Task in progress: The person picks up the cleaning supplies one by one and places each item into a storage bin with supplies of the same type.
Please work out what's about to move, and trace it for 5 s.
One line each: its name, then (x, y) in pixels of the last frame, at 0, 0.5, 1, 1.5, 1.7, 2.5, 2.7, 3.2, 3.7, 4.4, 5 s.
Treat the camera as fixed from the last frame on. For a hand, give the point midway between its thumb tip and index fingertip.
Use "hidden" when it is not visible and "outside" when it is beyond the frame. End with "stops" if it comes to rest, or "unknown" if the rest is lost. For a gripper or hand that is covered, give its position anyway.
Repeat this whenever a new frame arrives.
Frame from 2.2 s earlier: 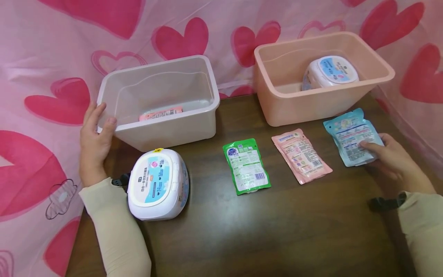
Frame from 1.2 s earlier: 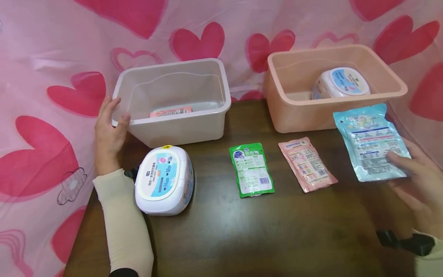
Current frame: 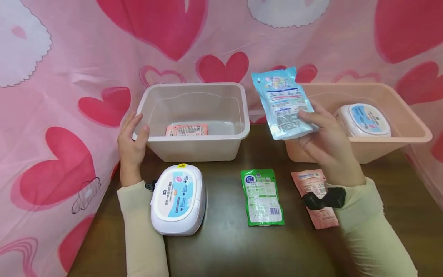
light blue detergent pouch: hidden (238, 94) (220, 103) (217, 128) stops
pink detergent pouch: (316, 196) (316, 196) (316, 196) (316, 196) (316, 196) (319, 198) (320, 195) (303, 191) (289, 174) (282, 152) (274, 128)

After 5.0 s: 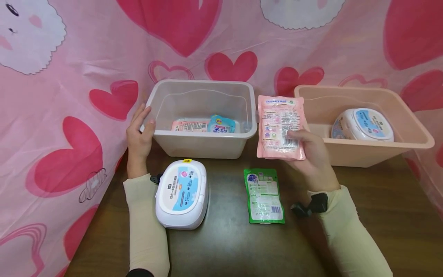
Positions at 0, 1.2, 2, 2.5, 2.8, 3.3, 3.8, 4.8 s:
pink detergent pouch: (281, 128) (239, 102) (217, 122) stops
green detergent pouch: (264, 196) (264, 196) (264, 196) (264, 196) (263, 195) (269, 189) (276, 170) (278, 110)
right hand: (288, 121) (243, 90) (259, 111) (269, 186) (267, 190) (274, 182) (282, 165) (282, 108)

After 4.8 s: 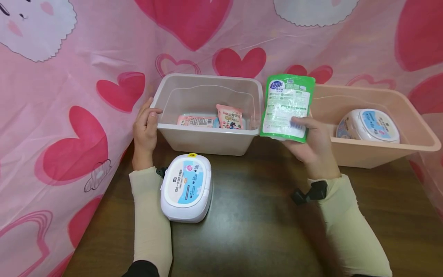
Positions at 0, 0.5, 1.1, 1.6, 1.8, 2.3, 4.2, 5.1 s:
green detergent pouch: (287, 108) (264, 99) (257, 97) (237, 119) stops
left hand: (156, 110) (157, 111) (157, 110) (157, 112) (157, 112) (156, 113) (149, 117) (172, 174)
right hand: (292, 106) (266, 94) (256, 91) (247, 93) (250, 95) (275, 113) (418, 125) (425, 125)

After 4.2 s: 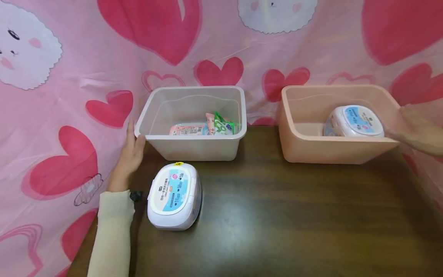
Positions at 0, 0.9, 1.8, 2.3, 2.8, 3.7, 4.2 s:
white laundry pod tub with blue label: (174, 196) (177, 196) (182, 184) (185, 184) (195, 179) (229, 160) (277, 121)
left hand: (136, 128) (158, 179) (172, 155) (166, 190) (186, 190) (219, 173) (274, 129)
right hand: (398, 117) (405, 117) stops

